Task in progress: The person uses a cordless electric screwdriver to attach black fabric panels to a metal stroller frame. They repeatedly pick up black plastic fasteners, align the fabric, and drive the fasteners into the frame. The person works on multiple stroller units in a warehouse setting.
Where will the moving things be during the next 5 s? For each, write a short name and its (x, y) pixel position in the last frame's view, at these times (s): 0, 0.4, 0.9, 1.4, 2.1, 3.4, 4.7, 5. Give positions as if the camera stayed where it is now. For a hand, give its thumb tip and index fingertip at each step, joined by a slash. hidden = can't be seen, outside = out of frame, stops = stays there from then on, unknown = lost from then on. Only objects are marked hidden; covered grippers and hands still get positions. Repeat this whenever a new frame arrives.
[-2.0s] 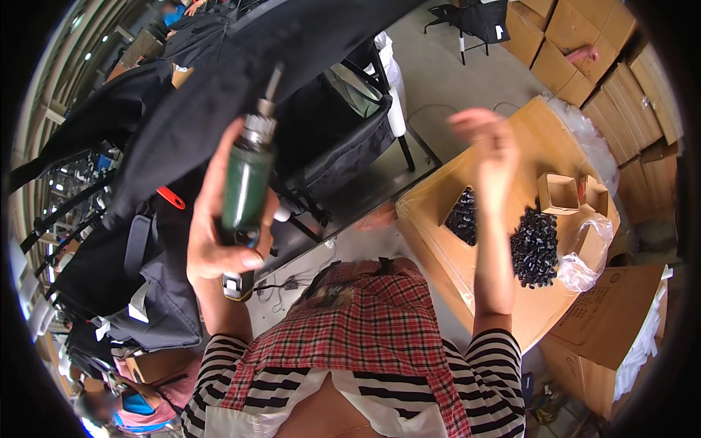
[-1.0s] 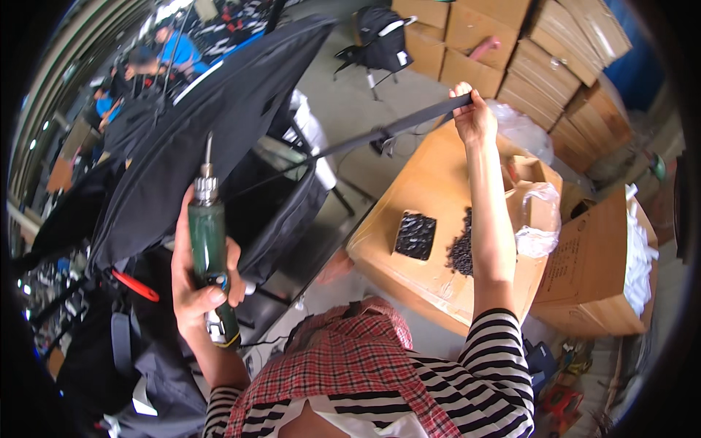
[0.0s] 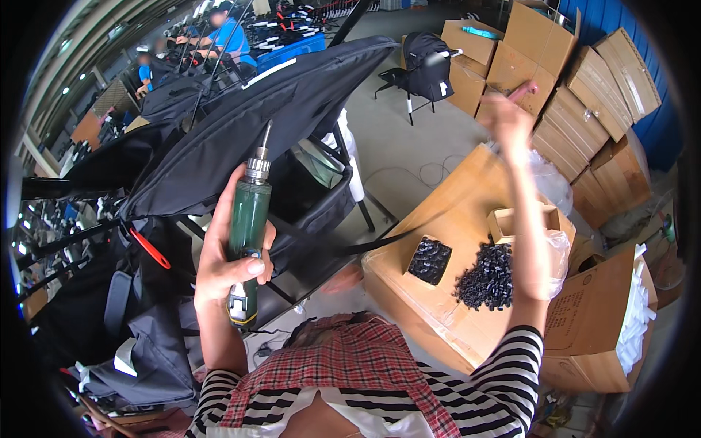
green electric screwdriver: (249, 224) (250, 224) (248, 220) (250, 218) (250, 217) (260, 223) (286, 392) (275, 389)
black fabric stroller: (279, 164) (270, 155) (270, 157) (271, 161) (256, 164) (253, 162) (224, 253) (201, 259)
left hand: (264, 264)/(241, 169) (268, 265)/(243, 170) (268, 261)/(244, 165) (264, 257)/(244, 163) (268, 256)/(249, 163) (281, 272)/(262, 173) (285, 355)/(286, 342) (277, 356)/(277, 342)
right hand: (499, 103)/(488, 103) (305, 123)/(316, 134) (311, 134)/(312, 116) (336, 132)/(319, 110) (326, 135)/(343, 143) (339, 128)/(350, 122) (261, 175)/(265, 174) (235, 192)/(239, 200)

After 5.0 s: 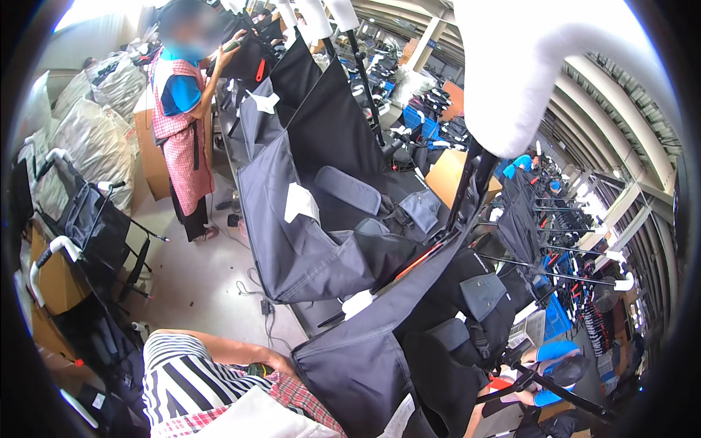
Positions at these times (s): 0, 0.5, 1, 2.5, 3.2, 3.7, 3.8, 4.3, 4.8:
green electric screwdriver: (259, 370) (249, 340) (340, 355) (355, 375) (323, 399) (315, 405) (312, 403) (317, 398) (326, 418)
black fabric stroller: (422, 345) (371, 278) (366, 242) (354, 248) stops
black fabric stroller: hidden (527, 246) (527, 246) (503, 314) (480, 353) (482, 348) (481, 355) (474, 367) (474, 367)
left hand: (306, 391)/(310, 378) (297, 365)/(307, 351) (340, 370)/(350, 350) (356, 389)/(359, 371) (322, 413)/(332, 392) (316, 422)/(325, 400) (312, 419)/(321, 397) (319, 410)/(326, 395) (329, 431)/(333, 417)
right hand: (451, 330)/(441, 331) (441, 315)/(425, 309) (424, 288)/(406, 292) (469, 333)/(474, 332) (405, 371)/(415, 374) (428, 382)/(439, 373) (424, 392)/(435, 383) outside outside

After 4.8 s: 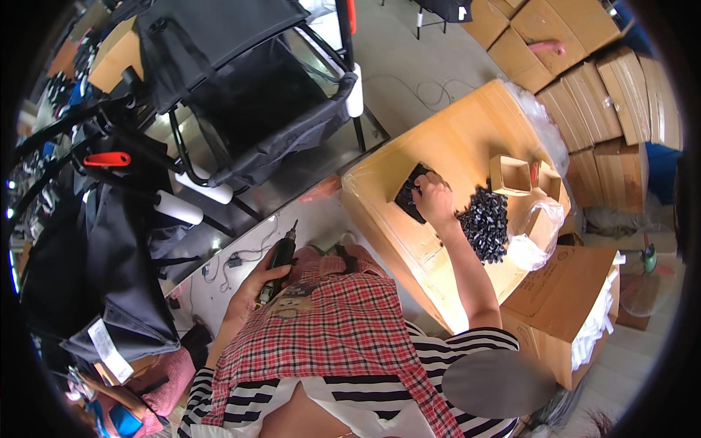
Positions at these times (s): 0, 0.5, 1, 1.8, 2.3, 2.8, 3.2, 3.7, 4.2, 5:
green electric screwdriver: (279, 263) (278, 268) (287, 267) (258, 260) (215, 276) (202, 275) (184, 271) (156, 257) (148, 228) (130, 191)
black fabric stroller: (241, 71) (241, 71) (241, 71) (241, 71) (241, 71) (241, 71) (244, 63) (253, 42) (245, 40) (247, 29)
small black fastener: hidden (423, 182) (417, 167) (273, 164) (215, 168) (191, 171) (156, 172) (120, 175) (102, 158) (82, 136)
left hand: (288, 267)/(286, 245) (285, 269)/(285, 250) (296, 270)/(291, 248) (285, 303)/(253, 218) (222, 327)/(219, 220) (214, 330)/(199, 219) (196, 327)/(181, 214) (171, 311)/(153, 209) (165, 267)/(136, 188) (149, 202)/(108, 166)
right hand: (415, 192)/(419, 186) (422, 186)/(425, 180) (417, 173)/(416, 166) (279, 170)/(270, 158) (224, 169)/(213, 165) (200, 173)/(185, 167) (232, 180)/(230, 166) (204, 75)/(226, 75) (164, 64)/(176, 69) (163, 60)/(166, 61)

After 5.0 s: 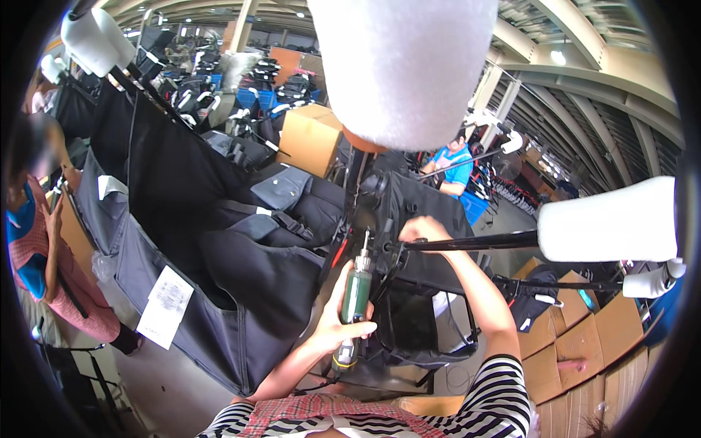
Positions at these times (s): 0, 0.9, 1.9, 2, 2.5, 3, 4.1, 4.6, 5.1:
green electric screwdriver: (355, 301) (370, 319) (364, 362) (360, 359) (349, 350) (351, 345) (361, 340) (400, 351) (414, 347)
black fabric stroller: (427, 263) (455, 264) (430, 313) (432, 317) (446, 323) (447, 325) (448, 324) (455, 325) (460, 325)
small black fastener: (369, 231) (398, 232) (405, 265) (400, 264) (384, 256) (387, 255) (399, 248) (469, 258) (481, 252)
left hand: (374, 328)/(346, 262) (386, 361)/(364, 273) (369, 414)/(361, 307) (365, 411)/(358, 305) (358, 399)/(347, 295) (358, 392)/(349, 294) (369, 386)/(356, 287) (395, 413)/(410, 296) (417, 403)/(422, 288)
right hand: (403, 242)/(401, 243) (488, 222)/(489, 190) (421, 313)/(429, 295) (435, 291)/(435, 286) (493, 237)/(494, 223) (498, 241)/(500, 228) (457, 263)/(463, 232) (482, 246)/(481, 225) (483, 249)/(483, 224)

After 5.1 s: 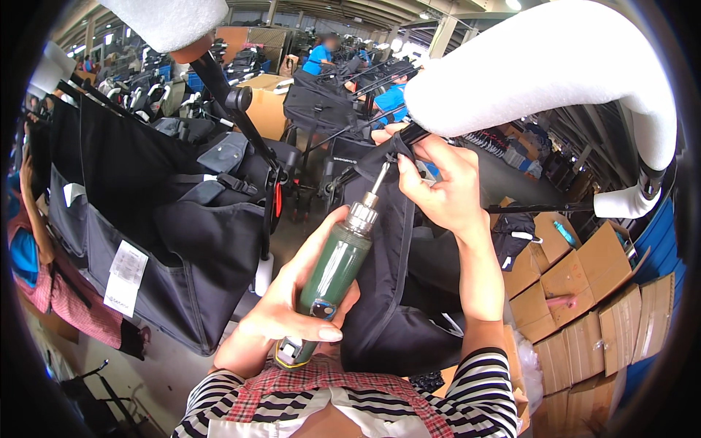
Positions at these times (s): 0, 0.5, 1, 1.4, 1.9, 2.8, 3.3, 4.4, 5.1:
green electric screwdriver: (334, 272) (343, 280) (351, 281) (354, 280) (335, 319) (343, 342) (350, 342) (343, 347) (335, 350)
black fabric stroller: (414, 257) (407, 261) (408, 269) (407, 268) (398, 284) stops
small black fastener: hidden hidden hidden hidden hidden hidden hidden (469, 275) (428, 281)
left hand: (344, 334)/(341, 211) (338, 324)/(367, 233) (364, 321)/(363, 215) (376, 316)/(355, 209) (310, 368)/(352, 266) (304, 385)/(356, 364) (297, 379)/(380, 363) (327, 399)/(366, 295) (324, 404)/(364, 304)
right hand: (399, 161)/(390, 133) (402, 159)/(391, 132) (402, 157)/(393, 132) (400, 156)/(391, 134) (447, 202)/(448, 180) (438, 376)/(439, 372) (436, 375)/(436, 370) (476, 283)/(472, 276) (440, 268)/(428, 274)

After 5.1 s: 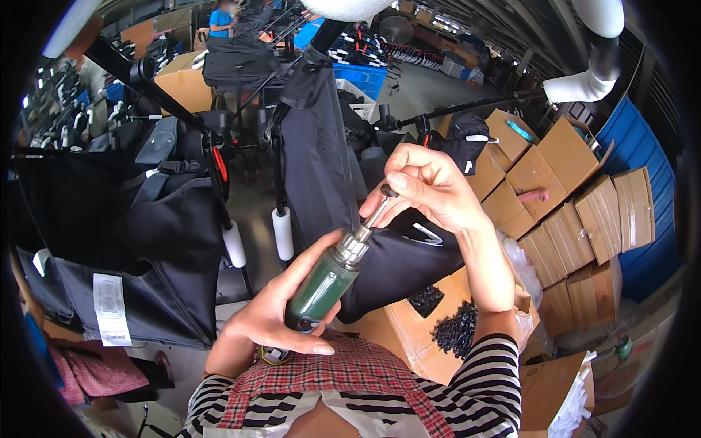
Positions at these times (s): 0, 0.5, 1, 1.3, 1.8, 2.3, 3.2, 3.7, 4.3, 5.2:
green electric screwdriver: (321, 291) (319, 291) (249, 258) (233, 268) (249, 263) (246, 237) (238, 142) (246, 137) (276, 214) (297, 210)
black fabric stroller: (356, 192) (356, 192) (356, 192) (356, 192) (358, 179) (374, 180) (380, 169) (376, 181) (362, 180) (362, 183)
small black fastener: (389, 191) (386, 195) (240, 122) (204, 159) (237, 163) (211, 139) (197, 38) (208, 31) (276, 104) (292, 98)
left hand: (332, 352)/(333, 235) (330, 355)/(331, 237) (262, 318)/(236, 193) (257, 316)/(221, 219) (274, 303)/(228, 214) (279, 265)/(219, 197) (274, 156)/(206, 104) (285, 152)/(208, 98) (318, 255)/(254, 161) (330, 235)/(283, 155)
right hand: (396, 173)/(386, 184) (384, 183)/(382, 193) (309, 293)/(293, 256) (301, 224)/(288, 192) (319, 135)/(321, 130) (298, 93)/(298, 85) (292, 107)/(302, 105) (319, 106)/(334, 80) (297, 99)/(292, 77) (301, 102)/(291, 80)

